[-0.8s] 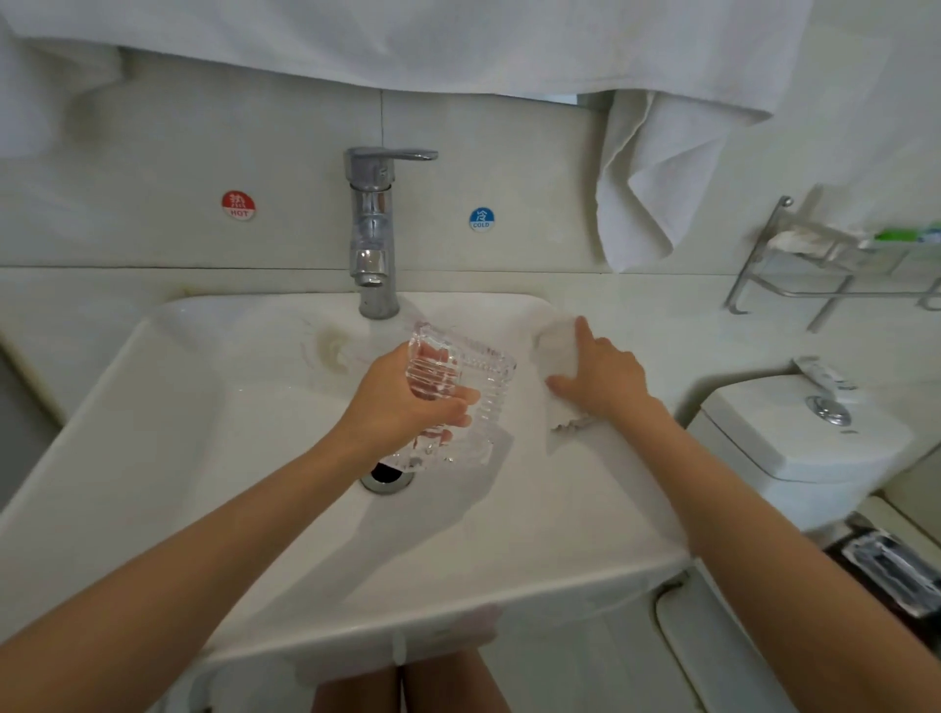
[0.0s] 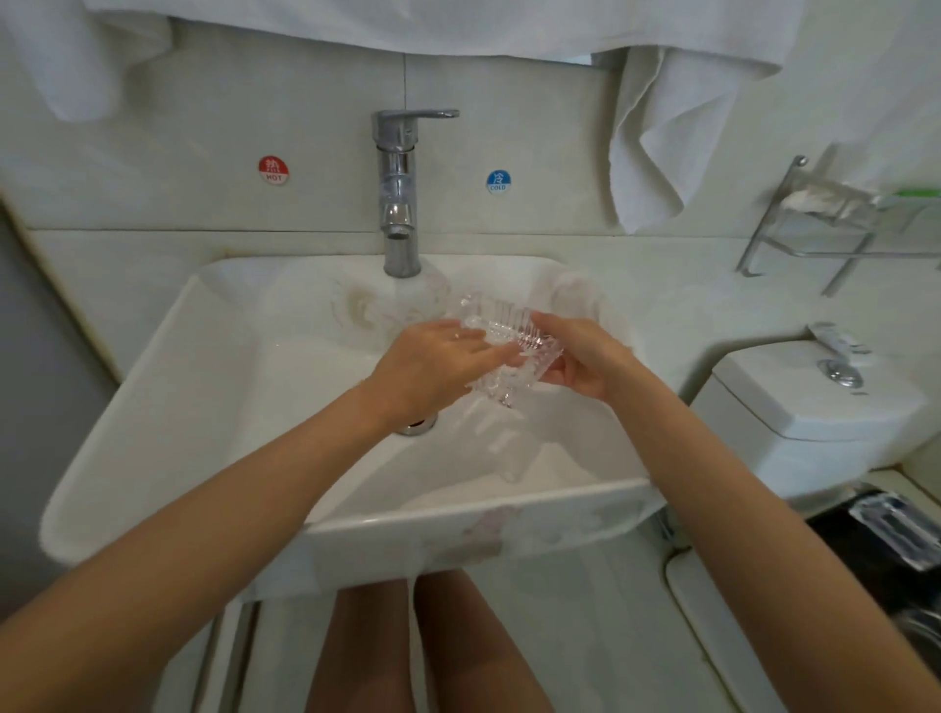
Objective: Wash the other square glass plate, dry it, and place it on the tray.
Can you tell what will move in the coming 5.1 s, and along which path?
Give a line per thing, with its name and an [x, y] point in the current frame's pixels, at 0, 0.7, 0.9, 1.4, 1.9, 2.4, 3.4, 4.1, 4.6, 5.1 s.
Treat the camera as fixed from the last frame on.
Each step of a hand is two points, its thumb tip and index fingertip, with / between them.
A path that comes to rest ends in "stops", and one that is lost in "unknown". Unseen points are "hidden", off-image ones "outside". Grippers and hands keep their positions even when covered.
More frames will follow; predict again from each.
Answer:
square ribbed glass plate: [504, 348] [474, 344] [479, 349] [527, 332] [727, 370] outside outside [884, 548] [876, 548] [930, 509]
left hand: [463, 366]/[509, 344] [437, 378]/[445, 336] [441, 382]/[442, 331] [490, 351]/[487, 288] [735, 355]/[679, 324] outside [918, 527]/[919, 517] [836, 528]/[839, 526] [826, 525]/[828, 519] [855, 497]/[866, 498]
right hand: [525, 315]/[512, 328] [490, 368]/[505, 351] [510, 362]/[514, 354] [570, 373]/[570, 368] [783, 430]/[773, 431] outside outside [908, 583]/[910, 585] [897, 577]/[913, 588] outside

